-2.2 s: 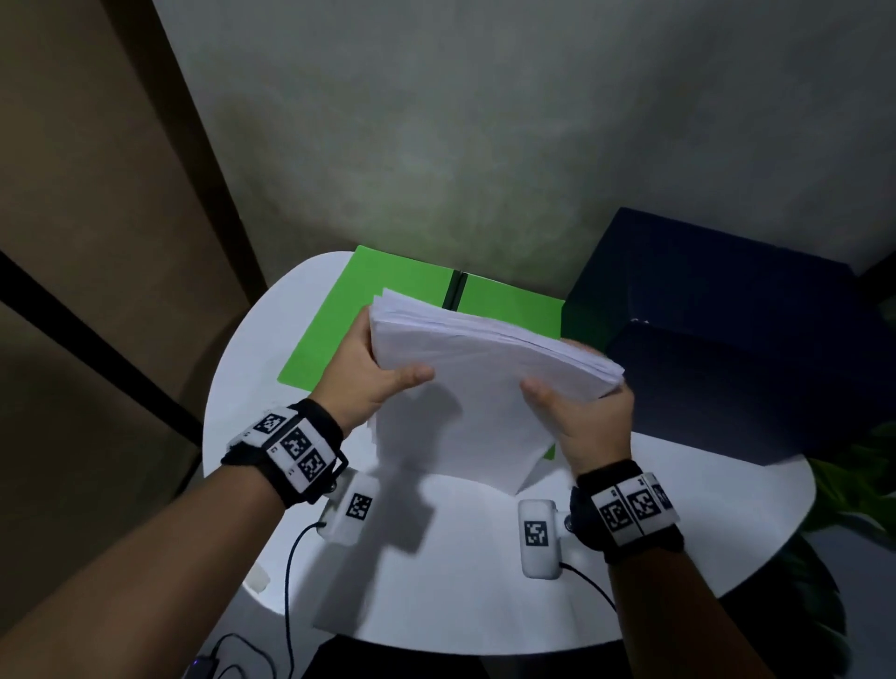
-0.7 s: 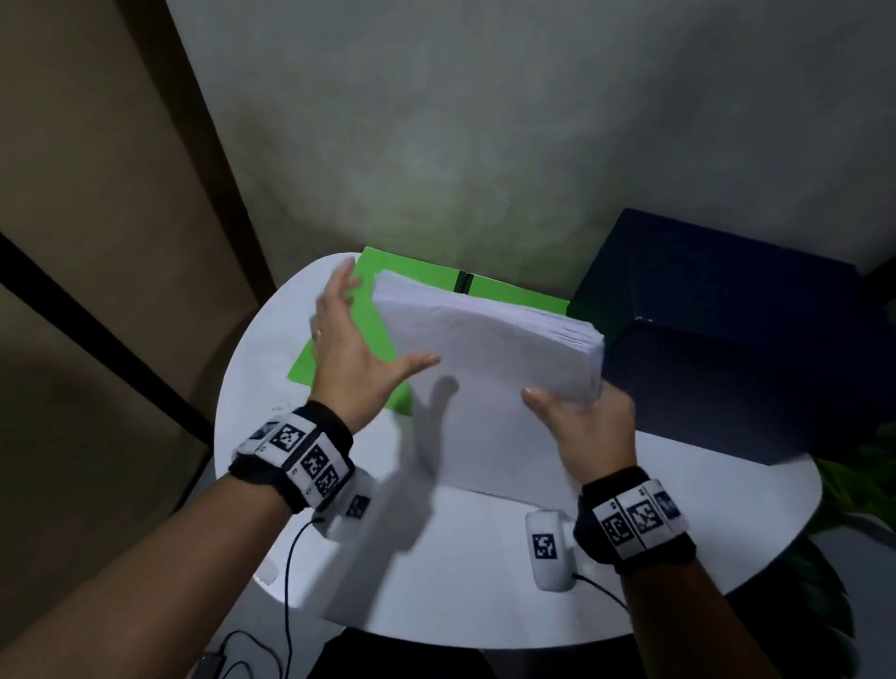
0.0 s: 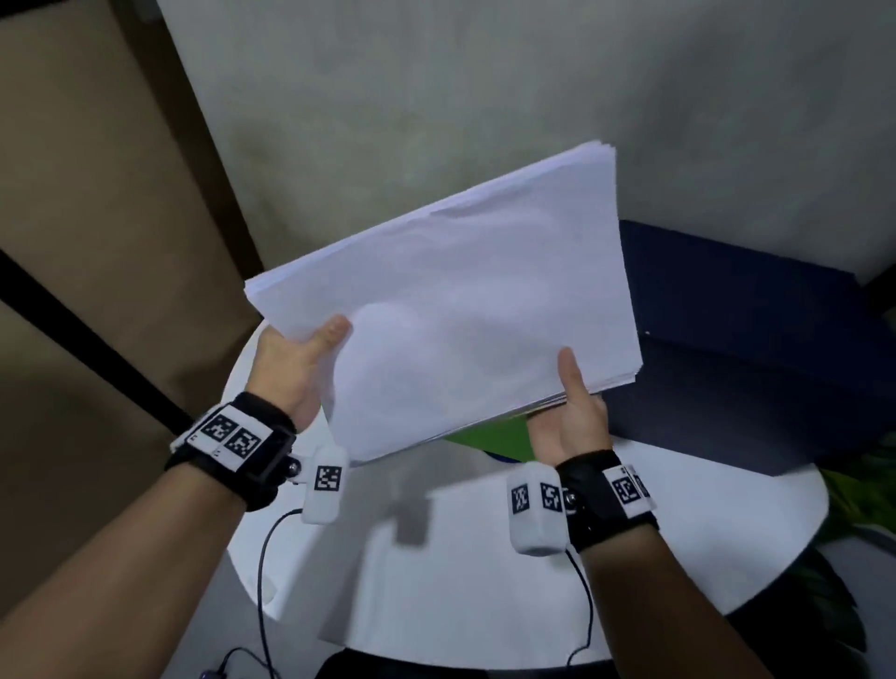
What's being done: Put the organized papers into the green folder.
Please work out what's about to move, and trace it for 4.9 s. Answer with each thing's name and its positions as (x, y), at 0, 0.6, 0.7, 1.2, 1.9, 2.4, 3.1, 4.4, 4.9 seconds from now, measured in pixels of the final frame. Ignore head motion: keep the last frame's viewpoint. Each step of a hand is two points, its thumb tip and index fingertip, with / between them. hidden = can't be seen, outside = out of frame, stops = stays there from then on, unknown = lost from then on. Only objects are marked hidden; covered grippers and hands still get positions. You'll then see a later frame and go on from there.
stack of white papers: (462, 308) (510, 376) (493, 396) (489, 389) (479, 407) (483, 409) (493, 399) (462, 393) (465, 426)
left hand: (345, 321)/(340, 290) (433, 374)/(384, 297) (429, 371)/(412, 298) (430, 340)/(419, 312) (421, 363)/(404, 356) (430, 387)/(394, 346) (402, 312)/(414, 313) (400, 403)/(392, 381) (381, 405)/(374, 386)
right hand: (553, 348)/(548, 345) (517, 396)/(529, 378) (528, 408)/(536, 383) (559, 391)/(575, 381) (530, 408)/(539, 389) (525, 421)/(550, 400) (578, 376)/(604, 354) (529, 375)/(548, 384) (534, 452)/(547, 443)

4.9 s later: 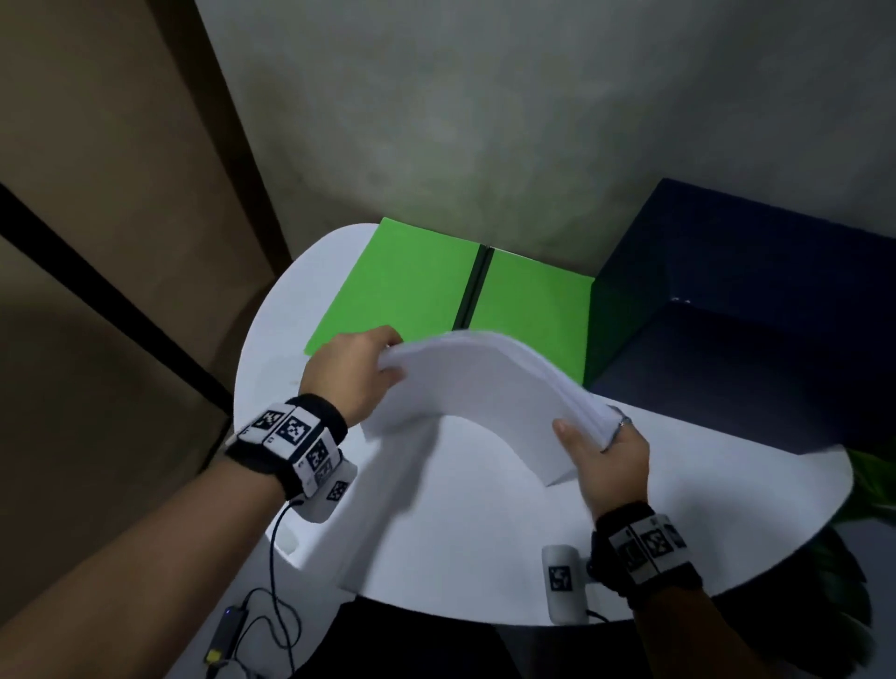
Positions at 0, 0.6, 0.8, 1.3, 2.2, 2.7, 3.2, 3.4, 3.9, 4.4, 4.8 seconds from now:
stack of white papers: (490, 392) (490, 411) (492, 413) (482, 420) (495, 402) (529, 374) (507, 358) (504, 350) (508, 415) (507, 404) (503, 402)
left hand: (405, 368)/(397, 348) (432, 369)/(414, 354) (434, 353)/(425, 358) (435, 376)/(423, 369) (484, 357)/(472, 355) (464, 374)/(446, 336) (534, 329)/(511, 308) (434, 294)/(439, 273) (415, 381)/(396, 354) (417, 342)/(417, 342) (430, 344)/(428, 337)
right hand: (560, 421)/(575, 413) (600, 401)/(604, 399) (603, 405)/(603, 392) (570, 419)/(585, 393) (595, 386)/(647, 327) (573, 398)/(602, 376) (540, 351)/(565, 347) (609, 381)/(701, 340) (588, 434)/(608, 428) (624, 415)/(623, 414) (611, 413)/(608, 407)

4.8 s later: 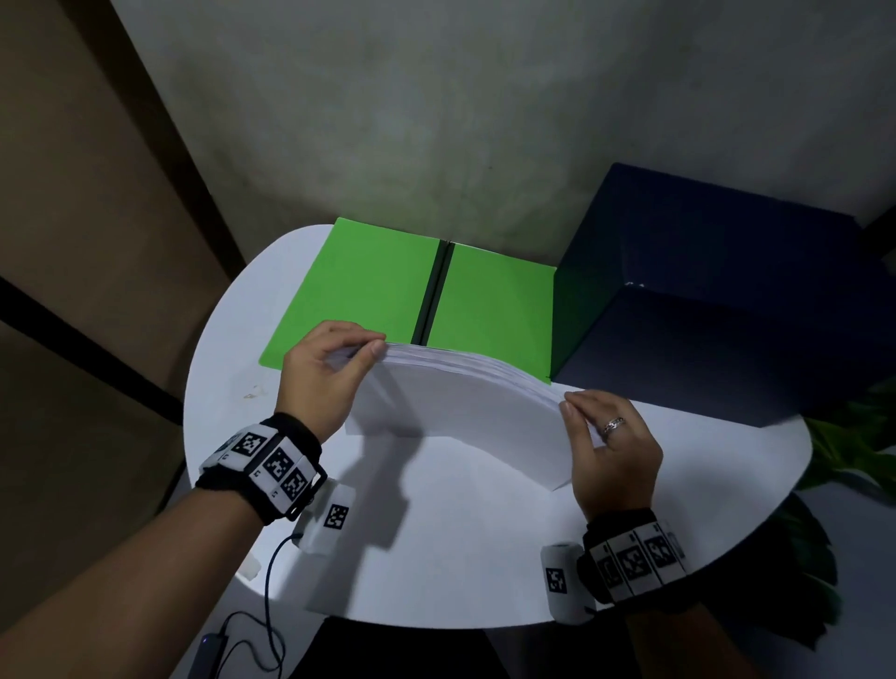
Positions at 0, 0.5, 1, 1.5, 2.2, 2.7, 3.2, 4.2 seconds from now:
stack of white papers: (462, 402) (459, 407) (453, 410) (453, 418) (484, 362) (470, 377) (468, 379) (493, 328)
left hand: (381, 347)/(379, 339) (398, 356)/(406, 340) (381, 365)/(405, 352) (386, 380)/(389, 363) (432, 352)/(409, 352) (421, 378)/(384, 339) (361, 285)/(386, 296) (422, 322)/(402, 287)
right hand: (572, 405)/(569, 398) (562, 412)/(560, 393) (566, 408)/(560, 394) (564, 415)/(564, 404) (567, 376)/(683, 317) (513, 401)/(540, 374) (588, 329)/(580, 318) (540, 360)/(557, 348)

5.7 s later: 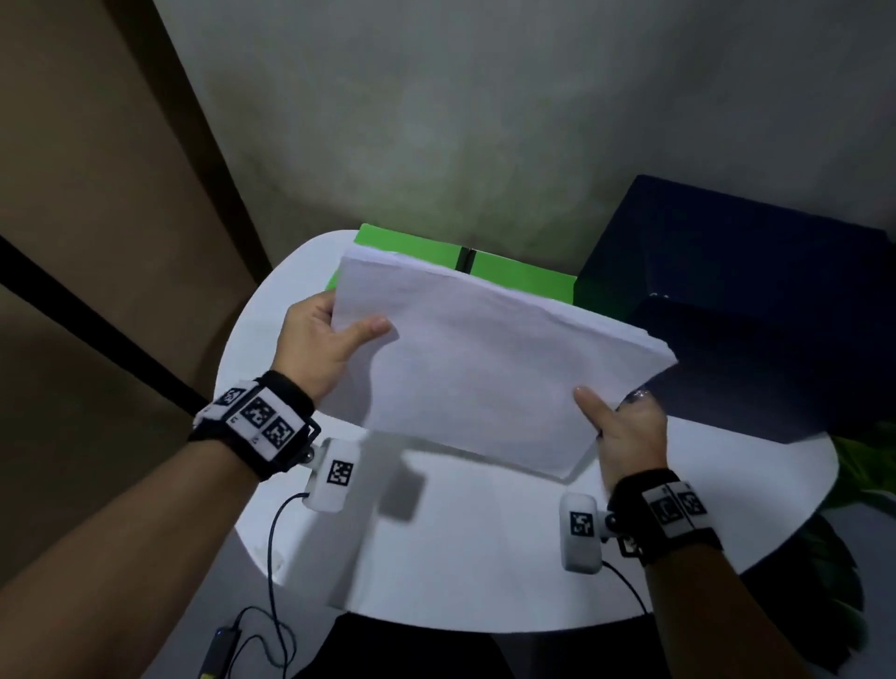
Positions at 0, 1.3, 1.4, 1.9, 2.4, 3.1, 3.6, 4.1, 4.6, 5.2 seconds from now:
stack of white papers: (483, 364) (504, 399) (497, 416) (487, 434) (459, 372) (486, 403) (484, 374) (466, 359) (505, 342) (466, 412)
green folder with black spine: (459, 262) (459, 262) (459, 262) (459, 262) (459, 262) (459, 262) (459, 262) (459, 262) (420, 306) (326, 387)
left hand: (383, 324)/(379, 303) (382, 393)/(374, 368) (383, 405)/(374, 372) (398, 386)/(411, 364) (376, 357)/(286, 297) (444, 417)/(423, 374) (440, 361)/(435, 344) (359, 352)/(299, 320) (332, 333)/(302, 309) (254, 344)/(261, 300)
right hand: (573, 393)/(599, 376) (601, 448)/(611, 437) (588, 458)/(606, 446) (597, 439)/(602, 413) (545, 382)/(547, 373) (516, 444)/(542, 420) (528, 406)/(544, 390) (516, 355)/(534, 353) (558, 350)/(574, 342) (525, 397)/(537, 389)

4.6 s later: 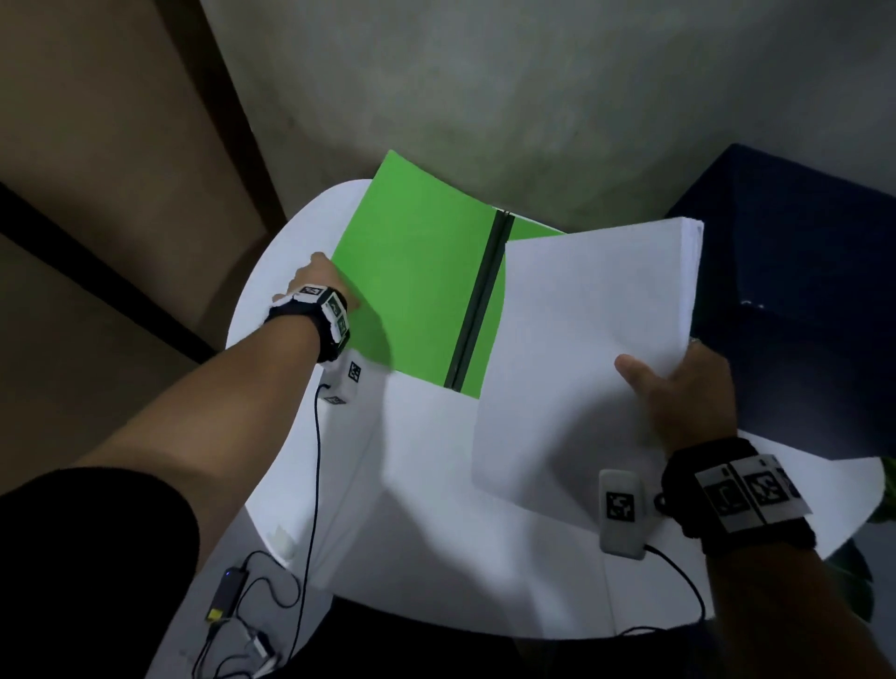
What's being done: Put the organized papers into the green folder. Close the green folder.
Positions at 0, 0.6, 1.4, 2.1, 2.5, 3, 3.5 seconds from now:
stack of white papers: (585, 367) (523, 440) (459, 427) (513, 470) hidden hidden hidden
green folder with black spine: (473, 301) (388, 432) (403, 413) (489, 424) (499, 447) (501, 431) (554, 328)
left hand: (354, 303)/(321, 273) (270, 325)/(278, 271) (325, 336)/(318, 320) (484, 460)/(487, 404) (408, 424)/(401, 378) (421, 415)/(399, 407) (490, 341)/(465, 338)
right hand: (621, 357)/(639, 348) (572, 403)/(584, 392) (535, 411)/(554, 409) (556, 407)/(533, 416) (534, 460)/(554, 441) (547, 461)/(549, 441) (580, 426)/(604, 401)

